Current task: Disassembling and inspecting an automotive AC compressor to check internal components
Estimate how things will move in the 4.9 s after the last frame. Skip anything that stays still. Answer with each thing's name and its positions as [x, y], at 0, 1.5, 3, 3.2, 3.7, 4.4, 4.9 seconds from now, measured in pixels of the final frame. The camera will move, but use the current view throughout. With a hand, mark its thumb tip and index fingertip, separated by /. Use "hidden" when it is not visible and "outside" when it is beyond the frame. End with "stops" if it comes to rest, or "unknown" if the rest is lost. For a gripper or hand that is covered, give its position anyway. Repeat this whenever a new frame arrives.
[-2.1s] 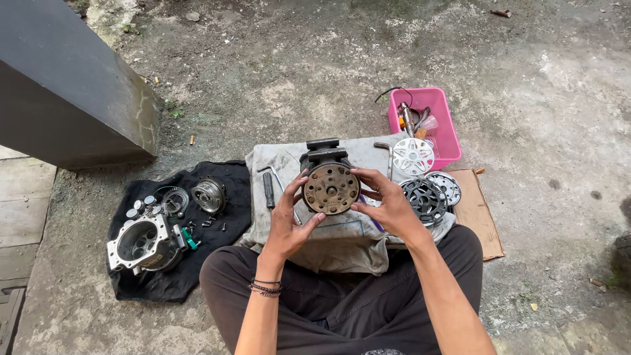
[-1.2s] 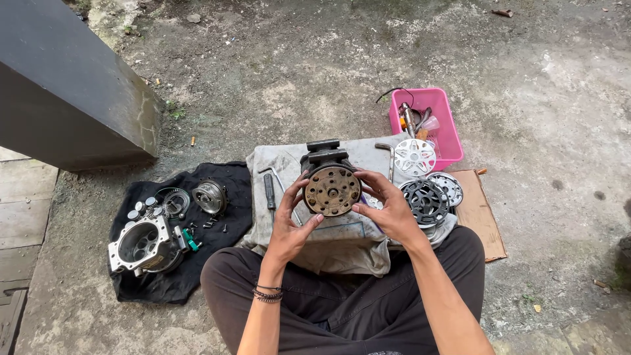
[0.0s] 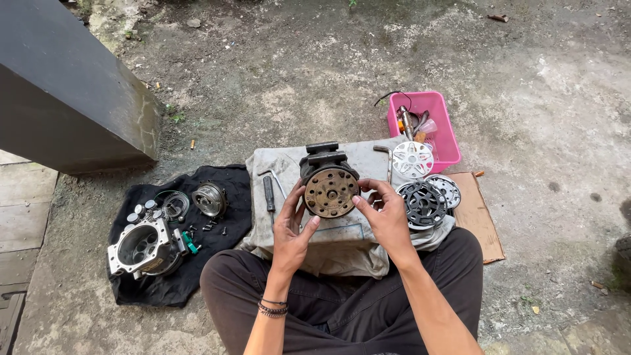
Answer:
round perforated metal valve plate: [331, 193] [330, 193] [334, 194] [337, 199] [342, 215] [341, 236] [339, 250]
left hand: [321, 216]/[307, 187] [303, 198]/[304, 206] [308, 200]/[313, 210] [311, 206]/[316, 214] [313, 214]/[316, 218] [337, 216]/[349, 215] [347, 230]/[360, 229]
right hand: [351, 200]/[358, 185] [354, 194]/[357, 185] [360, 196]/[362, 191] [366, 202]/[369, 196] [371, 227]/[368, 216] [363, 234]/[358, 214] [362, 231]/[359, 228]

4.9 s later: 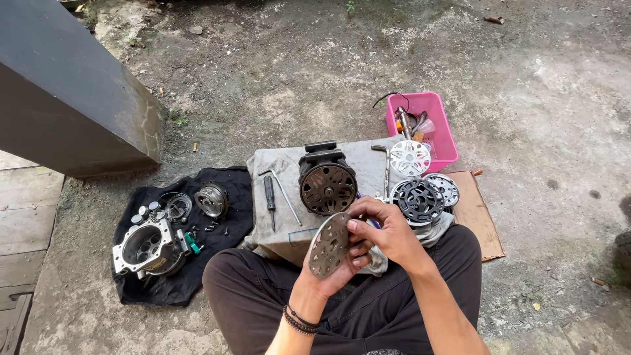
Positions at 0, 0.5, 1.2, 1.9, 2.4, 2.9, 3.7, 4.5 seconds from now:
round perforated metal valve plate: [329, 245] [344, 261] [362, 252] [358, 257] [360, 272] [347, 263] [343, 246] [343, 239]
small star-shaped metal washer: hidden [376, 202] [376, 202] [376, 202] [376, 202] [376, 202] [372, 221] [366, 223]
left hand: [338, 225]/[350, 224] [350, 241]/[359, 242] [330, 267]/[338, 241] [331, 258]/[323, 250] [342, 276]/[339, 259] [327, 265]/[327, 260] [323, 255]/[324, 254] [317, 264]/[307, 218]
right hand: [352, 225]/[349, 223] [359, 245]/[354, 240] [388, 238]/[384, 234] [384, 250]/[385, 250] [380, 262]/[381, 258] [385, 211]/[388, 199] [378, 224]/[375, 222] [370, 233]/[380, 231]

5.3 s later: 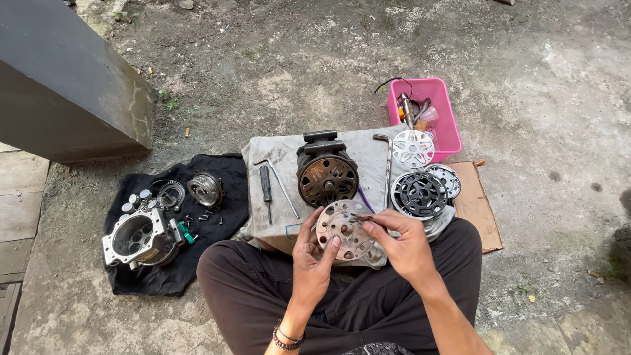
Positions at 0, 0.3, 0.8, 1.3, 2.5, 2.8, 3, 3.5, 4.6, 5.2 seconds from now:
small star-shaped metal washer: [359, 220] [356, 225] [350, 230] stops
left hand: [338, 242]/[322, 209] [338, 241]/[321, 208] [341, 243]/[323, 210] [347, 250]/[324, 213] [347, 251]/[326, 211] [351, 252]/[328, 211] [351, 251]/[328, 212] [354, 250]/[331, 214] [338, 237]/[324, 214] [337, 236]/[325, 216]
right hand: [364, 228]/[359, 220] [362, 233]/[357, 220] [357, 235]/[363, 224] [354, 238]/[360, 226] [355, 241]/[361, 231] [361, 237]/[368, 231] [360, 237]/[367, 229] [362, 237]/[372, 232] [363, 242]/[365, 221] [356, 246]/[363, 230]

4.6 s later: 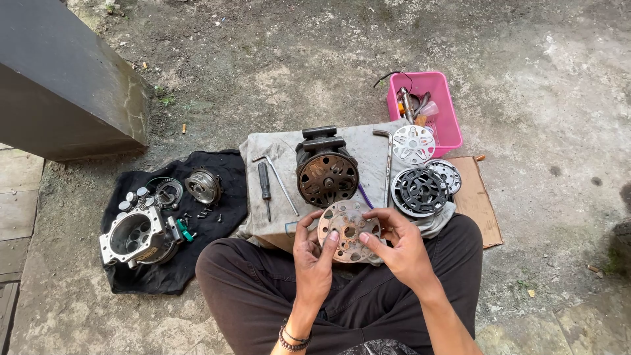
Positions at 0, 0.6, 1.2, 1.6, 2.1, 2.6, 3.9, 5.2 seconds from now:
left hand: [336, 235]/[323, 213] [335, 234]/[323, 214] [339, 244]/[324, 213] [341, 242]/[324, 212] [347, 244]/[330, 210] [349, 244]/[330, 210] [351, 244]/[331, 211] [337, 237]/[328, 214]
right hand: [362, 240]/[364, 219] [355, 244]/[362, 228] [356, 245]/[362, 231] [359, 249]/[363, 226] [361, 247]/[366, 226] [361, 247]/[370, 230] [364, 245]/[369, 225] [362, 242]/[371, 214]

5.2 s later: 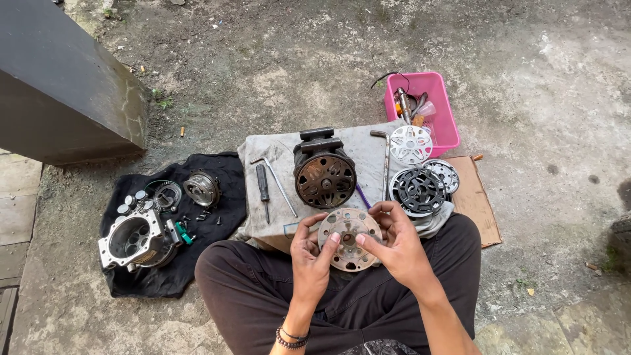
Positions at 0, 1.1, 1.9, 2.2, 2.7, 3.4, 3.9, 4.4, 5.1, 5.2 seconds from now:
round perforated metal valve plate: [350, 239] [348, 229] [339, 213] [340, 216] [342, 216] [344, 218] [344, 227] [342, 228] [335, 197] [334, 196]
small star-shaped metal washer: [348, 239] [348, 230] [338, 215] [339, 217] [342, 217] [344, 219] [344, 227] [342, 228] [335, 198] [334, 197]
left hand: [336, 238]/[327, 215] [344, 242]/[325, 209] [326, 222]/[329, 221] [327, 222]/[328, 221] [330, 225]/[330, 215] [336, 230]/[337, 215] [335, 239]/[334, 230] [330, 237]/[320, 226] [323, 204]/[308, 196] [323, 202]/[308, 193]
right hand: [360, 243]/[369, 215] [356, 231]/[359, 203] [353, 223]/[366, 204] [352, 227]/[359, 200] [350, 230]/[357, 213] [352, 225]/[353, 207] [353, 234]/[356, 222] [349, 237]/[357, 228] [342, 201]/[356, 182] [340, 200]/[354, 179]

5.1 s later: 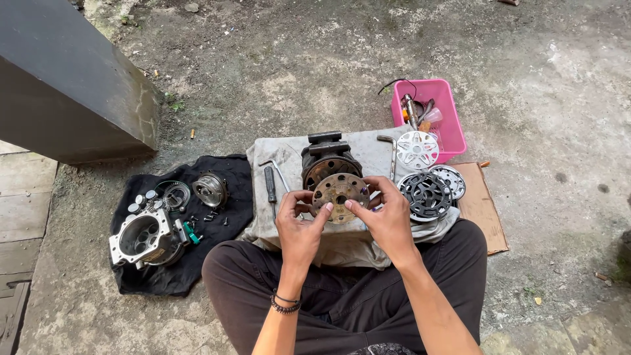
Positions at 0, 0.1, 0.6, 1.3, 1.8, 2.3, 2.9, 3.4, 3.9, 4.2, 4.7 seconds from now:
left hand: [329, 204]/[314, 196] [329, 202]/[315, 193] [327, 199]/[312, 191] [325, 197]/[306, 184] [325, 196]/[305, 184] [323, 196]/[307, 187] stops
right hand: [348, 202]/[362, 183] [346, 201]/[360, 180] [344, 197]/[359, 175] [341, 194]/[355, 171] [340, 194]/[355, 172] [340, 195]/[355, 171] [341, 195]/[357, 171] [342, 191]/[359, 176] stops

